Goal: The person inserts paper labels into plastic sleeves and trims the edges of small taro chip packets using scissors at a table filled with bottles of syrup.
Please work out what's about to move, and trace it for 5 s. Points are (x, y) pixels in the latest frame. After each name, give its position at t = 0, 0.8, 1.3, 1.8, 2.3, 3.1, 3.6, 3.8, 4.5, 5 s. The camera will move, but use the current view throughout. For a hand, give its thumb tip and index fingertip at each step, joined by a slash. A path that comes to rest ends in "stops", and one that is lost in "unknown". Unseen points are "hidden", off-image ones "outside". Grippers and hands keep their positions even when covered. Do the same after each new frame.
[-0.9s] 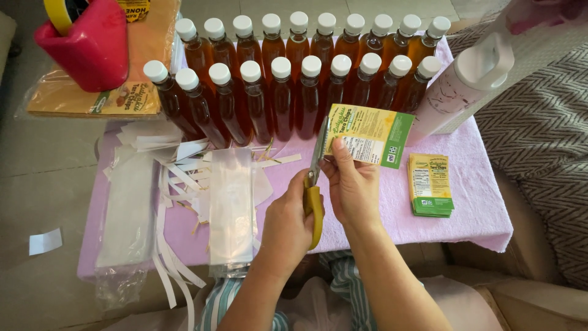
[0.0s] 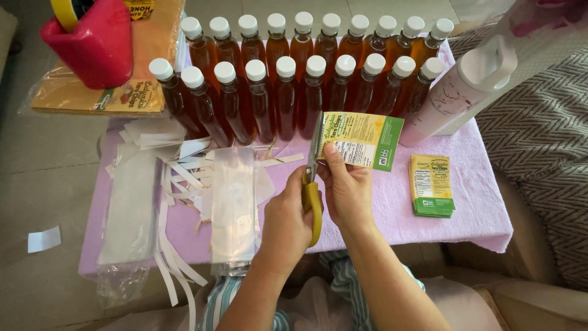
yellow-handled scissors: (310, 180) (300, 174) (280, 166) (247, 153) (253, 156) (315, 184) stops
yellow and green taro chips label: (361, 141) (352, 142) (341, 140) (311, 163) (323, 143) (371, 131) stops
left hand: (320, 196)/(306, 170) (319, 188)/(307, 169) (305, 178)/(281, 152) (273, 163)/(241, 135) (286, 165)/(255, 140) (320, 211)/(308, 163) (317, 209)/(308, 165) (318, 208)/(309, 166) (323, 202)/(313, 171) (325, 200)/(313, 173)
right hand: (330, 141)/(329, 135) (323, 145)/(322, 142) (316, 149)/(318, 145) (330, 173)/(320, 148) (308, 168)/(314, 156) (340, 135)/(338, 130) stops

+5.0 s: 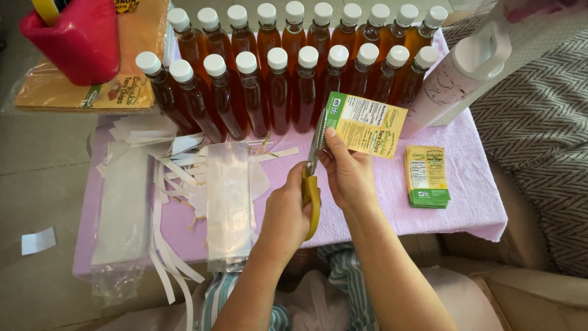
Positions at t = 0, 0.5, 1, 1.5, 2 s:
yellow-handled scissors: (310, 175) (307, 172) (307, 171) (306, 169) (300, 167)
yellow and green taro chips label: (364, 125) (358, 127) (357, 128) (351, 130) (341, 131)
left hand: (320, 194)/(307, 166) (317, 189)/(305, 163) (319, 189)/(307, 166) (319, 188)/(304, 161) (314, 183)/(298, 161)
right hand: (329, 127)/(330, 126) (321, 131)/(323, 130) (321, 131)/(325, 128) (315, 135)/(320, 127) (307, 136)/(309, 135)

